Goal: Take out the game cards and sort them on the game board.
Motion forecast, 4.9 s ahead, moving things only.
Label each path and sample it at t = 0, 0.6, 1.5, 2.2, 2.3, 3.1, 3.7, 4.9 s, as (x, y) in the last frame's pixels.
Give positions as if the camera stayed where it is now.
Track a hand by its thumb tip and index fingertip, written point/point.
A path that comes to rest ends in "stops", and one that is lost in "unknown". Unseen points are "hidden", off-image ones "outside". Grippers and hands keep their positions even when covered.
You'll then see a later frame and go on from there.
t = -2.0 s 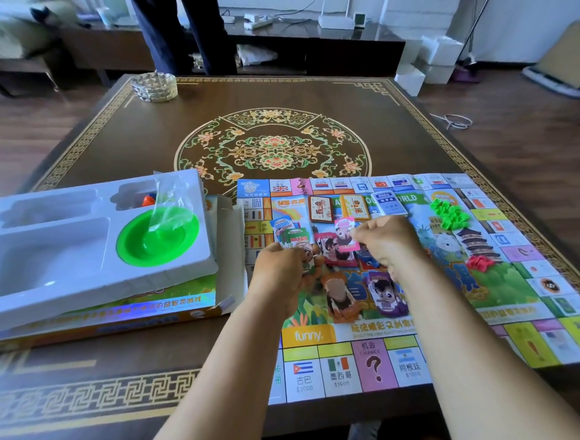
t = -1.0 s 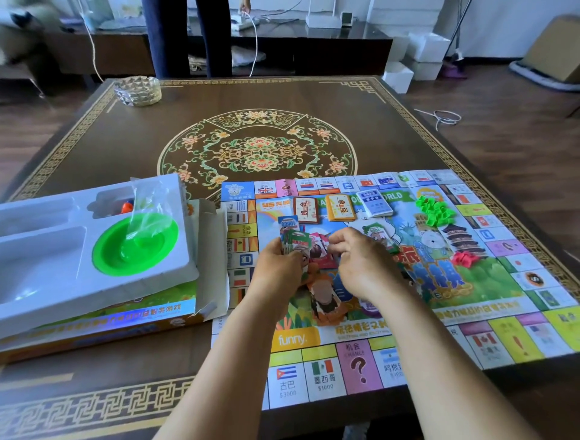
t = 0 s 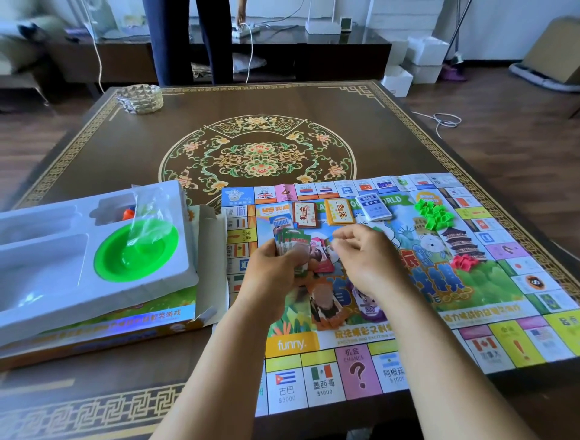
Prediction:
stack of game cards: (293, 245) (301, 247) (303, 248) (307, 245) (312, 244) (326, 243) (320, 244) (321, 254)
green game card: hidden (322, 256) (333, 254) (332, 252) (338, 252) (379, 240) stops
left hand: (302, 249)/(305, 245) (316, 252)/(320, 251) (321, 252)/(322, 247) (324, 248)/(325, 243) (329, 247)/(330, 242) (340, 245)/(337, 245) (339, 249)/(337, 246) (345, 262)/(339, 258)
right hand: (336, 237)/(330, 234) (318, 241)/(324, 247) (328, 236)/(333, 244) (334, 248)/(341, 253) (339, 245)/(347, 251) (377, 233)/(391, 235) (343, 249)/(349, 260) (349, 259)/(353, 271)

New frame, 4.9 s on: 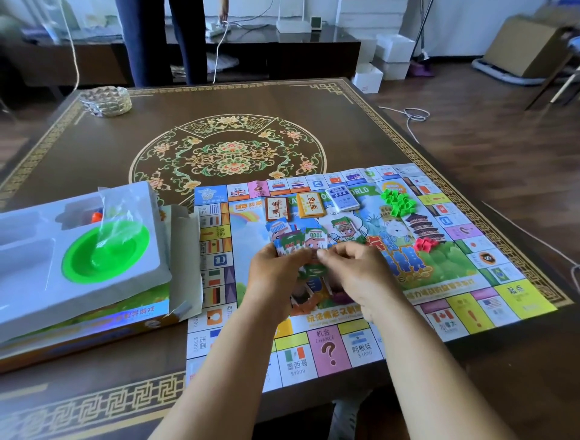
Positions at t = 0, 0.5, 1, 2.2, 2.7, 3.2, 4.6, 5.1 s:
green game card: (315, 247) (321, 247) (319, 246) (324, 243) (319, 243) (320, 241) (346, 232) (344, 228)
left hand: (314, 250)/(309, 247) (310, 252)/(309, 243) (312, 246)/(315, 242) (309, 246)/(308, 240) (306, 238)/(304, 236) (307, 236)/(303, 235) (312, 235)/(308, 236) (310, 241)/(311, 240)
right hand: (317, 246)/(322, 258) (321, 244)/(327, 250) (319, 243)/(327, 248) (323, 241)/(329, 247) (319, 243)/(329, 247) (320, 240)/(330, 245) (347, 223)/(355, 229) (323, 246)/(328, 254)

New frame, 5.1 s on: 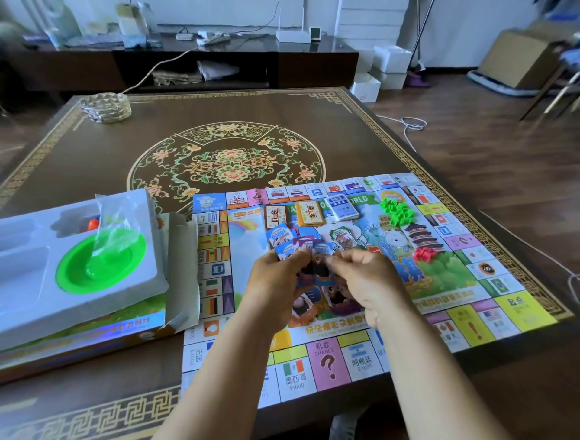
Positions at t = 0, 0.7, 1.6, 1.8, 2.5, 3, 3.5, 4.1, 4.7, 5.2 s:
stack of game cards: (295, 249) (280, 252) (284, 248) (289, 248) (287, 252) (291, 252) (287, 250) (281, 251) (275, 250) (271, 250)
blue game card: (323, 258) (315, 248) hidden hidden (317, 251) hidden hidden hidden hidden hidden
purple game card: hidden (291, 256) (312, 253) (315, 254) (338, 289) (337, 295) stops
blue game card: hidden hidden hidden hidden hidden hidden hidden hidden (302, 252) (315, 246)
left hand: (309, 251)/(310, 250) (292, 251)/(288, 249) (300, 257)/(304, 251) (304, 257)/(309, 254) (297, 252)/(302, 256) (309, 252)/(311, 252) (300, 255)/(303, 252) (283, 255)/(289, 247) (285, 246)/(291, 245) (281, 247)/(287, 249)
right hand: (322, 256)/(327, 264) (321, 241)/(326, 241) (307, 249)/(317, 256) (307, 248)/(319, 259) (332, 274)/(349, 283) (314, 254)/(318, 265) (316, 250)/(323, 258) (316, 240)/(325, 239) (301, 245)/(309, 248) (313, 233)/(324, 242)

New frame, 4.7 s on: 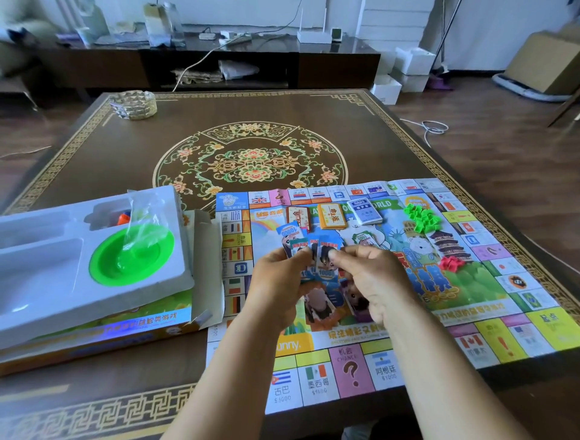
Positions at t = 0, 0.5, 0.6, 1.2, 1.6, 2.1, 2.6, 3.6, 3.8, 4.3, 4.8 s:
stack of game cards: (300, 252) (296, 252) (295, 250) (301, 248) (302, 252) (350, 263) (346, 262) (330, 256) (325, 256) (301, 252) (306, 255)
blue game card: (327, 256) (338, 250) (336, 253) hidden hidden hidden hidden hidden hidden hidden hidden
teal game card: hidden (300, 257) (300, 255) (320, 258) (328, 265) (400, 286) hidden hidden hidden hidden hidden
blue game card: hidden hidden hidden hidden hidden hidden (372, 267) (360, 264) (352, 262) (335, 250) hidden
left hand: (310, 249)/(316, 248) (306, 249)/(312, 252) (306, 248)/(311, 250) (318, 256)/(322, 254) (315, 251)/(319, 252) (353, 268)/(361, 271) (363, 268)/(363, 268) (341, 258)/(347, 260) (337, 260)/(340, 260) (311, 251)/(319, 254) (319, 256)/(320, 256)
right hand: (327, 249)/(335, 252) (336, 237)/(347, 246) (333, 242)/(346, 248) (321, 252)/(325, 262) (325, 255)/(329, 264) (402, 272)/(405, 280) (366, 263)/(369, 274) (359, 256)/(369, 256) (350, 257)/(357, 258) (337, 243)/(341, 243) (325, 241)/(330, 256)

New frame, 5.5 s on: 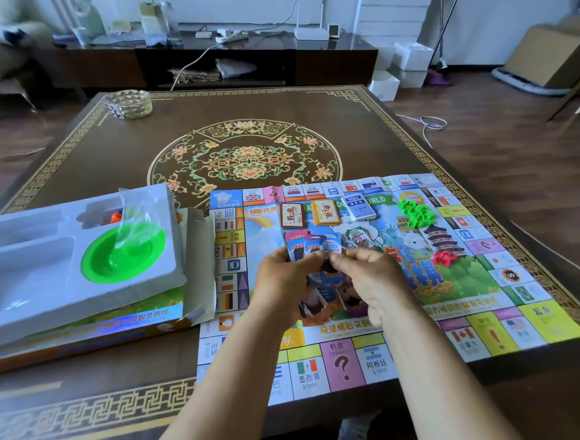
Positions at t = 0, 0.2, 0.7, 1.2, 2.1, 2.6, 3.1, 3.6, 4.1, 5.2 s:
stack of game cards: (301, 248) (301, 251) (307, 249) (303, 251) (302, 251) (290, 247) (292, 250) (296, 251) (298, 252) (271, 258)
purple game card: hidden hidden hidden hidden hidden hidden (315, 252) (318, 254) (328, 254) (320, 267)
left hand: (323, 252)/(322, 250) (325, 251)/(322, 250) (324, 256)/(323, 248) (324, 254)/(322, 251) (319, 252)/(314, 250) (304, 246)/(303, 248) (309, 258)/(310, 257) (312, 250)/(313, 248) (317, 253)/(316, 251) (284, 264)/(289, 265)
right hand: (327, 251)/(333, 252) (323, 253)/(325, 257) (324, 252)/(330, 257) (326, 252)/(330, 254) (335, 250)/(340, 253) (336, 244)/(343, 242) (316, 250)/(320, 260) (320, 253)/(328, 258) (330, 250)/(336, 254) (321, 260)/(326, 270)

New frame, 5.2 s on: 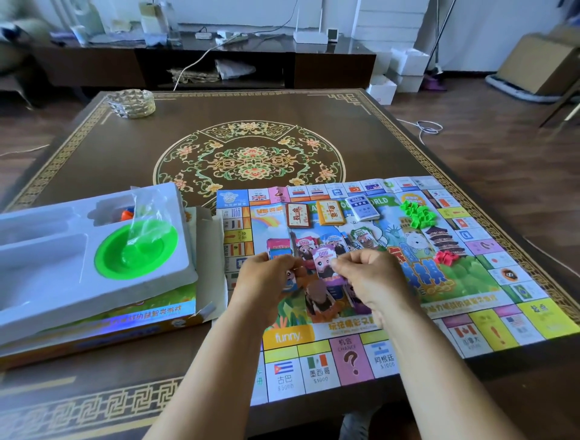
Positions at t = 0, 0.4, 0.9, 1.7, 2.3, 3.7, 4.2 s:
stack of game cards: (281, 256) (287, 254) (300, 254) (300, 251) (301, 247) (328, 251) (324, 253)
purple game card: (327, 265) (356, 279) (356, 293) stops
blue game card: hidden hidden (302, 262) (343, 238) hidden hidden hidden
teal game card: hidden hidden hidden (304, 261) (315, 255) hidden hidden
left hand: (293, 261)/(299, 263) (289, 266)/(300, 259) (307, 260)/(309, 258) (308, 251)/(317, 254) (317, 251)/(315, 252) (348, 254)/(348, 259) (328, 259)/(335, 261)
right hand: (329, 258)/(335, 268) (357, 273)/(364, 279) (342, 265)/(351, 276) (343, 227)/(347, 236) (327, 238)/(330, 250) (344, 256)/(352, 266) (353, 251)/(358, 258)

